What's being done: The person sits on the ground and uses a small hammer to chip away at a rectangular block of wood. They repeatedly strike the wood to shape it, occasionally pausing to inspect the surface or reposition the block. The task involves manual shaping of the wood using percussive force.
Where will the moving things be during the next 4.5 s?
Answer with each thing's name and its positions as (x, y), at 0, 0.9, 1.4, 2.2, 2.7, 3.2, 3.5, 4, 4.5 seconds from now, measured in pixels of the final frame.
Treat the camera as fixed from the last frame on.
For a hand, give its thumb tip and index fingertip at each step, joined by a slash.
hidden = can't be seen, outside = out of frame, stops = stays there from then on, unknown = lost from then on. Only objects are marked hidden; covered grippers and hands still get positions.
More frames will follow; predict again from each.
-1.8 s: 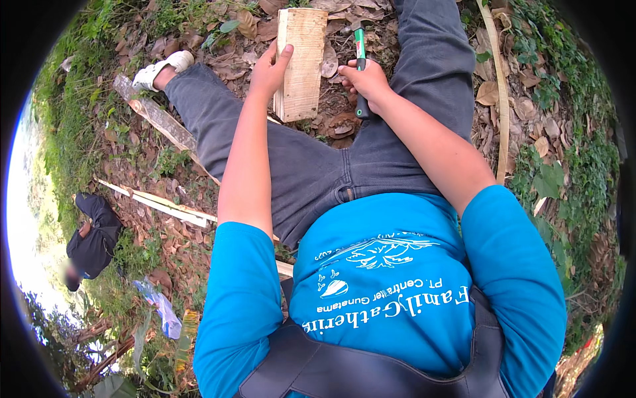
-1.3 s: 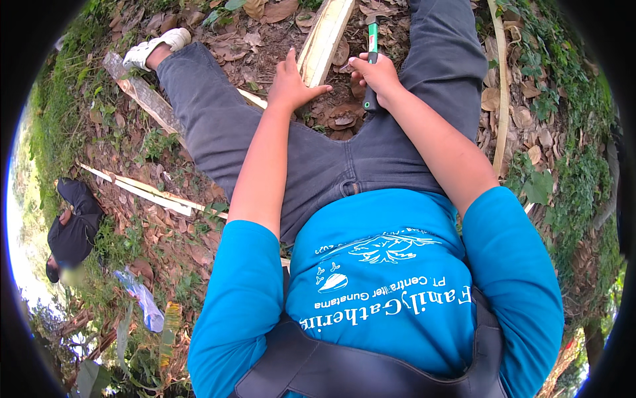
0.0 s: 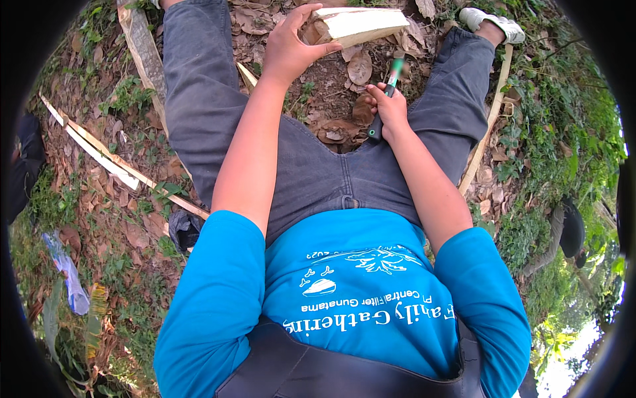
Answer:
pale wooden block: (358, 25) (346, 56) (346, 59) (350, 51) (322, 29) (345, 12) (359, 15) (348, 17) (353, 18)
green-handled claw hammer: (391, 88) (395, 63) (342, 31) (406, 64) (409, 66) (407, 69) (407, 68) (380, 47) (366, 51)
left hand: (337, 45)/(315, 7) (306, 79)/(304, 47) (319, 58)/(312, 30) (317, 67)/(292, 42) (278, 44)/(292, 56) (315, 37)/(304, 21) (339, 50)/(324, 30) (338, 53)/(336, 46) (317, 35)/(313, 29)
right hand: (370, 87)/(377, 86) (368, 59)/(382, 56) (325, 49)/(335, 41) (382, 60)/(395, 60) (386, 60)/(397, 61) (385, 63)/(396, 63) (382, 63)/(394, 63) (352, 49)/(368, 45) (339, 54)/(354, 51)

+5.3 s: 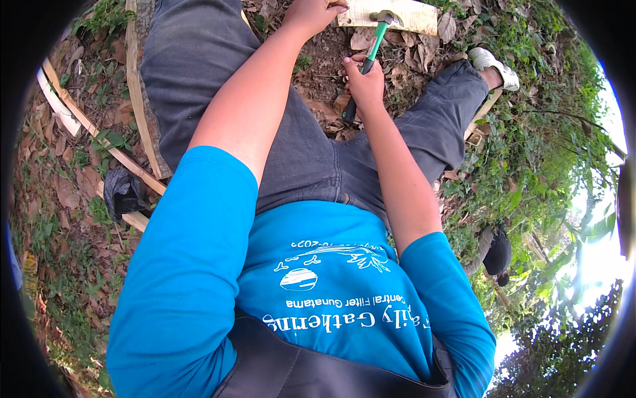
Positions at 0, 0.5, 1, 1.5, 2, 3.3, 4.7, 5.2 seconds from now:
green-handled claw hammer: (370, 61) (366, 63) (392, 61) (379, 60) (380, 57) (406, 61) (400, 49) (361, 59)
left hand: (342, 11)/(341, 7) (341, 10)/(341, 7) (339, 12)/(339, 10) (337, 13)/(336, 10) (337, 13)/(336, 9) (335, 27)/outside (342, 13)/(342, 10) (347, 29)/outside
right hand: (347, 58)/(352, 60) (357, 56)/(351, 62) (390, 66)/(367, 71) (381, 67)/(354, 76) (382, 64)/(358, 77) (399, 62)/(368, 71) (396, 59)/(372, 60) (360, 70)/(348, 73)

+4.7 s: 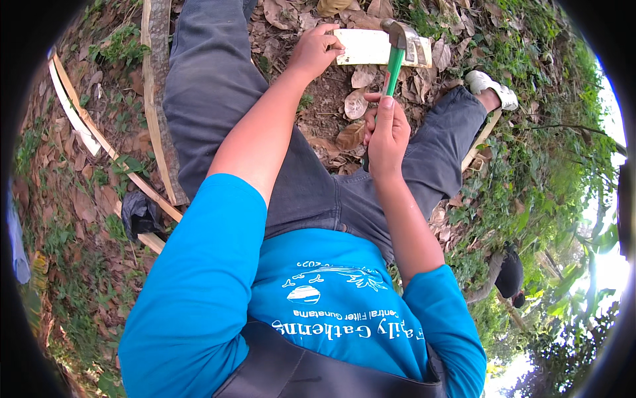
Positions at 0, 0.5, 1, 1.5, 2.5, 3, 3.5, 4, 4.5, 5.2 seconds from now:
green-handled claw hammer: (390, 88) (358, 97) (334, 106) (342, 93) (371, 96) (372, 85) (376, 86) (412, 89) (377, 85) (429, 137)
left hand: (341, 51)/(340, 47) (346, 67)/(343, 30) (345, 66)/(335, 27) (341, 65)/(331, 29) (343, 66)/(334, 27) (343, 67)/(335, 28) (345, 66)/(339, 28) (341, 64)/(335, 27) (342, 67)/(338, 30) (369, 69)/(390, 32)
right hand: (386, 98)/(365, 100) (356, 109)/(347, 111) (333, 113)/(337, 108) (334, 106)/(341, 103) (375, 93)/(355, 100) (369, 97)/(358, 94) (372, 100)/(363, 94) (397, 99)/(381, 80) (371, 95)/(363, 93) (429, 143)/(416, 128)

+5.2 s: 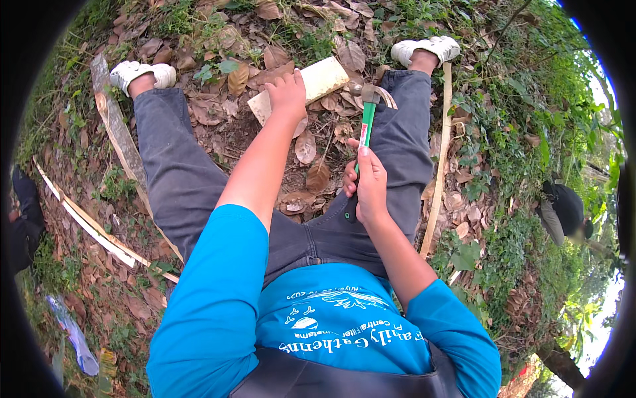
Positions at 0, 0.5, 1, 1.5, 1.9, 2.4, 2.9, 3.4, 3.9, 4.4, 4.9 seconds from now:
pale wooden block: (301, 88) (258, 111) (258, 109) (258, 108) (262, 108) (266, 105) (261, 108) (265, 110) (268, 109) (274, 106) (266, 110)
green-handled claw hammer: (364, 143) (381, 148) (339, 167) (328, 95) (317, 97) (359, 75) (567, 62) (358, 67) (334, 110) (326, 115) (452, 96)
left hand: (302, 112)/(297, 71) (247, 98)/(278, 85) (250, 160)/(220, 132) (243, 155)/(219, 132) (249, 154)/(224, 131) (249, 154)/(224, 132) (245, 156)/(221, 134) (248, 156)/(224, 133) (249, 151)/(224, 128) (249, 154)/(225, 129) (247, 156)/(224, 131)
right hand: (364, 149)/(350, 143) (382, 152)/(366, 143) (334, 178)/(332, 160) (324, 115)/(329, 97) (320, 110)/(321, 98) (345, 87)/(346, 88) (504, 34)/(497, 37) (348, 89)/(338, 87) (327, 120)/(328, 126) (325, 110)/(329, 114) (405, 80)/(389, 80)

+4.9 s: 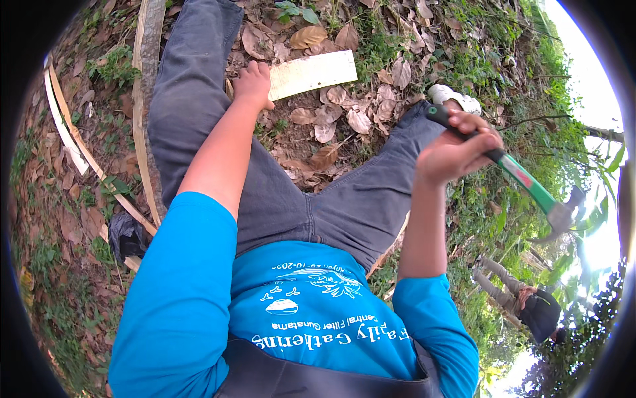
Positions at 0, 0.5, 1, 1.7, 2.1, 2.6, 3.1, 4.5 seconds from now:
green-handled claw hammer: (502, 159) (526, 150) (409, 111) (450, 101) (362, 115) (539, 150) (514, 116) (327, 135)
left hand: (267, 105)/(260, 70) (268, 105)/(261, 70) (270, 105)/(264, 69) (270, 106)/(264, 70) (274, 105)/(269, 68) (270, 106)/(265, 69) (269, 104)/(263, 69) (293, 94)/(296, 42)
right hand: (481, 132)/(466, 124) (512, 132)/(493, 129) (397, 118)/(389, 125) (439, 105)/(425, 110) (376, 105)/(371, 112) (532, 152)/(509, 119) (511, 125)/(483, 110) (315, 135)/(311, 143)

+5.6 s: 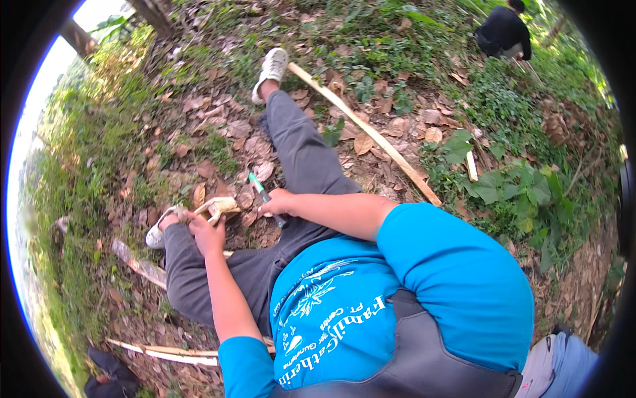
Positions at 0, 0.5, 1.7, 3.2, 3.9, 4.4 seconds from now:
pale wooden block: (217, 209) (206, 215) (201, 225) (201, 228) (230, 203) (232, 199)
green-handled claw hammer: (263, 194) (229, 162) (237, 187) (241, 178) (244, 183) (250, 179)
left hand: (222, 217)/(183, 211) (214, 213)/(183, 223) (188, 233)/(170, 245) (187, 234)/(173, 246) (220, 202)/(174, 188) unknown
right hand: (257, 212)/(268, 211) (222, 180)/(225, 180) (236, 192)/(242, 201) (240, 188)/(247, 193) (238, 202)/(253, 198) (240, 195)/(254, 193)

